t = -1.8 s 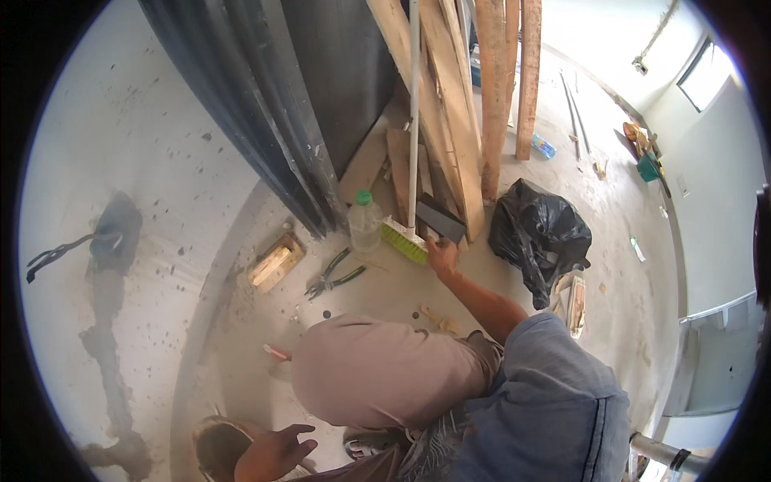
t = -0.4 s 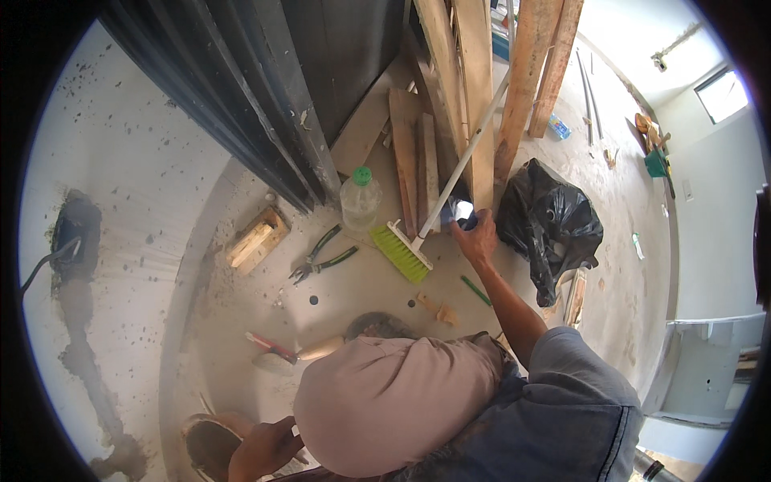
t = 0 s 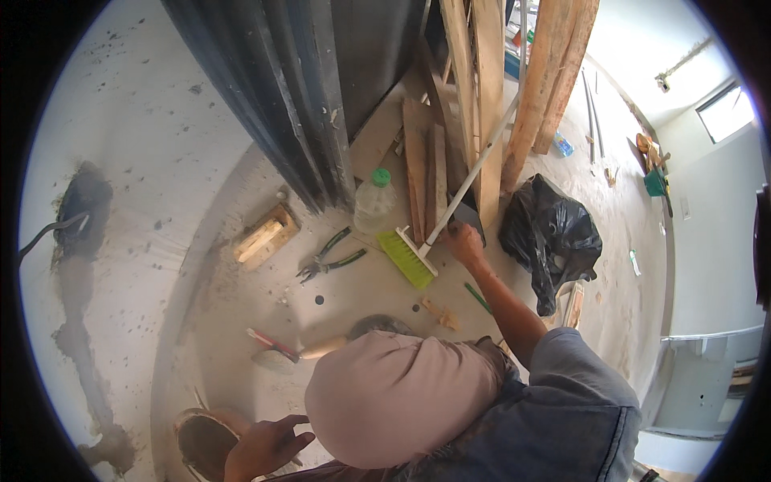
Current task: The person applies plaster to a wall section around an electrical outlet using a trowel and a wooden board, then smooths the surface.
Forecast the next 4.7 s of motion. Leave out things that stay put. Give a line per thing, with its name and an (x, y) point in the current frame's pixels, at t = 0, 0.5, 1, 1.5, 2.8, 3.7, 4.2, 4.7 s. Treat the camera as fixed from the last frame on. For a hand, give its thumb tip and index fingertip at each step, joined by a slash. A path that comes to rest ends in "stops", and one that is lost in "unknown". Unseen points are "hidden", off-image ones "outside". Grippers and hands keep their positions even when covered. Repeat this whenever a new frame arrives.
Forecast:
black smartphone: (467, 221) (452, 222) stops
green broom with white handle: (408, 257) (395, 272) (403, 308) (415, 296) (340, 388) stops
short reddish-brown wooden board: (438, 175) (431, 184) (415, 204) (425, 206) (204, 367) (203, 389) (215, 367) (203, 391)
left hand: (301, 446)/(301, 432) (311, 442)/(306, 425) (315, 407)/(307, 393) (418, 285)/(411, 275) (175, 327)/(196, 298) (197, 330)/(196, 330) (200, 335)/(184, 346) (171, 369)/(179, 351)
right hand: (440, 230)/(451, 229) (435, 229)/(435, 222) (451, 252)/(440, 245) (452, 268)/(442, 256) (230, 310)/(207, 286) (242, 329)/(261, 329) (253, 204)/(255, 211) (281, 382)/(261, 362)

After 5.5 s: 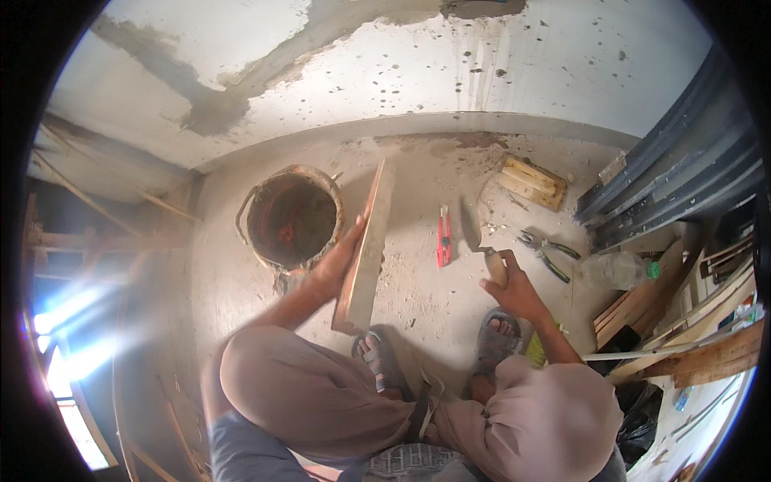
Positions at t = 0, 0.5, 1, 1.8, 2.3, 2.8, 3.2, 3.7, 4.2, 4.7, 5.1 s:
short reddish-brown wooden board: (365, 247) (365, 283) (395, 264) (391, 263) (403, 267) (398, 265) (395, 269) (392, 271) (398, 270) (372, 222) (412, 223)
trowel with wooden handle: (481, 247) (434, 208) (536, 253) (471, 272) (443, 278) (429, 287) (431, 265) (441, 246) (463, 228) (466, 215) (482, 258)
red utility knife: (443, 237) (442, 247) (542, 289) (550, 293) stops
left hand: (357, 218)/(381, 236) (353, 279)/(373, 284) (379, 256)/(404, 264) (379, 255)/(401, 258) (387, 258)/(406, 270) (386, 260)/(400, 258) (380, 262)/(399, 271) (380, 266)/(398, 274) (388, 256)/(404, 263) (375, 259)/(359, 235) (406, 265)/(389, 241)
right hand: (484, 277)/(492, 263) (443, 241)/(459, 219) (548, 279)/(555, 260) (478, 285)/(491, 277) (454, 294)/(475, 280) (441, 297)/(460, 279) (446, 267)/(467, 257) (458, 245)/(475, 235) (483, 227)/(498, 227) (455, 231)/(452, 224) (486, 257)/(489, 261)

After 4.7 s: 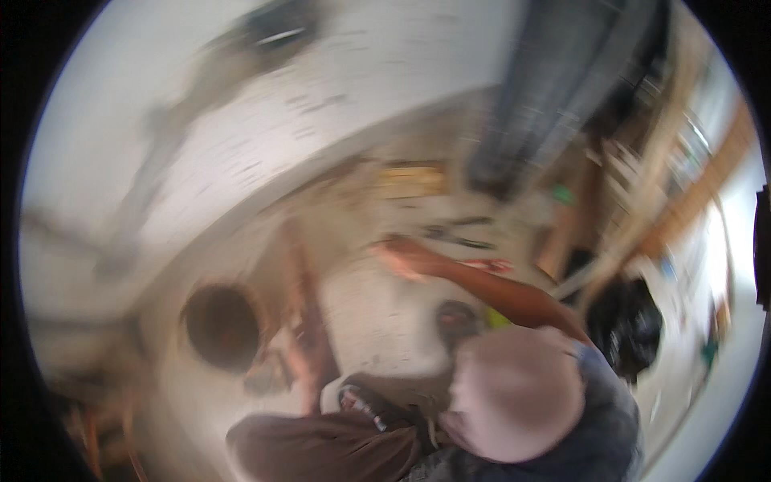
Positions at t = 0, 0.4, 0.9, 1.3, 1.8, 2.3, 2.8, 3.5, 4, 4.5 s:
short reddish-brown wooden board: (304, 295) (340, 278) (358, 294) (349, 295) (342, 294) (342, 293) (340, 293) (335, 287) (366, 248) outside
trowel with wooden handle: (383, 248) (416, 279) (380, 229) (402, 236) (385, 321) (378, 294) (394, 323) (401, 301) (413, 280) (413, 280)
left hand: (322, 326)/(298, 312) (353, 317)/(328, 303) (368, 361)/(340, 344) (346, 335)/(342, 319) (331, 329)/(341, 317) (332, 324)/(341, 312) (328, 323)/(338, 309) (324, 324)/(334, 311) (352, 328)/(375, 317) (337, 329)/(359, 320)
right hand: (381, 267)/(376, 260) (420, 276)/(426, 276) (397, 242)/(408, 233) (416, 258)/(418, 256) (401, 318)/(408, 305) (404, 311)/(413, 300) (416, 331)/(424, 316) (418, 312)/(423, 299) (377, 250)/(369, 246) (340, 51)/(371, 14)

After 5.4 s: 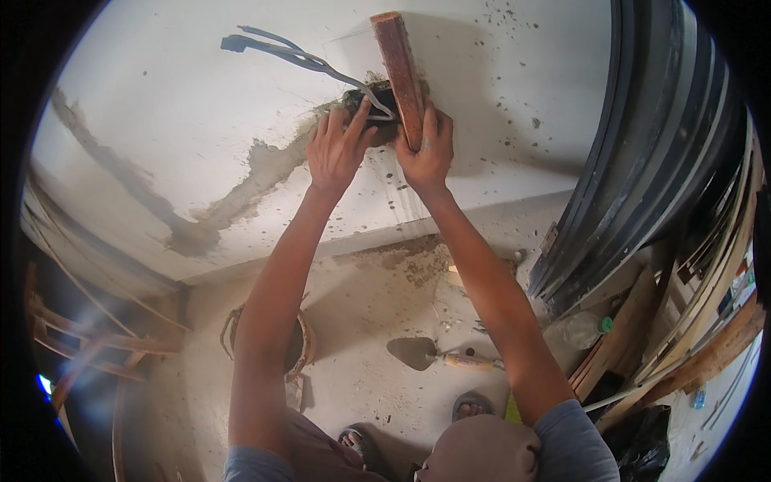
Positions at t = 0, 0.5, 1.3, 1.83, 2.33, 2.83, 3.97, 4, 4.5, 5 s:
short reddish-brown wooden board: (401, 81) (405, 78) (402, 90) (464, 147) (425, 148) (420, 142) (423, 161) (423, 159) (416, 138) (420, 136)
right hand: (400, 132)/(430, 96) (403, 131)/(429, 96) (404, 138)/(423, 101) (451, 194)/(480, 169) (435, 192)/(447, 164) (431, 187)/(443, 158) (429, 204)/(445, 177) (430, 203)/(445, 176) (424, 184)/(441, 154) (427, 181)/(446, 152)

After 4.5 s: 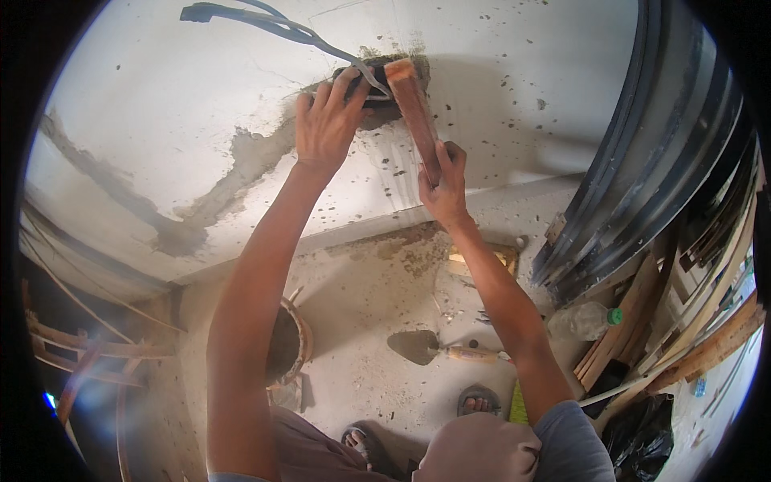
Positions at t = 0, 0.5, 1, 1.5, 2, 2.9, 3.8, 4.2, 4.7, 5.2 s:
short reddish-brown wooden board: (414, 119) (418, 117) (401, 103) (399, 85) (422, 45) (432, 136) (415, 135) (443, 119) (376, 141) (343, 151)
left hand: (366, 113)/(371, 70) (367, 110)/(371, 71) (362, 113)/(368, 71) (359, 113)/(359, 83) (364, 113)/(364, 80) (363, 116)/(365, 77) (261, 427)/(264, 394) (249, 434)/(250, 411) (254, 429)/(253, 413) (245, 433)/(248, 419)
right hand: (423, 169)/(442, 137) (426, 165)/(447, 134) (405, 154)/(427, 122) (403, 142)/(425, 107) (426, 107)/(451, 70) (430, 169)/(453, 141) (447, 143)/(405, 128) (469, 121)/(421, 113) (404, 134)/(351, 135) (380, 161)/(344, 145)

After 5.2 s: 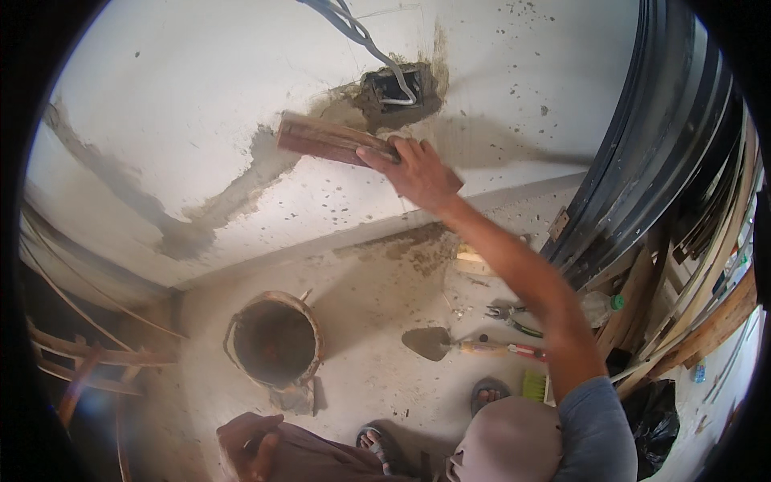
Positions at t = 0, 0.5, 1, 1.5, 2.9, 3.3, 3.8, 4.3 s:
short reddish-brown wooden board: (366, 149) (352, 86) (383, 134) (377, 199) (395, 274) stops
left hand: (277, 434)/(277, 420) (255, 440)/(260, 428) (265, 446)/(264, 426) (271, 448)/(269, 428) (316, 420)/(312, 412) (247, 390)/(247, 384) (328, 197)/(326, 189) (341, 146)/(338, 142)
right hand: (399, 161)/(367, 144) (369, 134)/(380, 99) (381, 170)/(393, 143) (395, 234)/(390, 208) (492, 424)/(486, 400) (459, 380)/(441, 341) (521, 428)/(481, 433) (511, 421)/(490, 433)

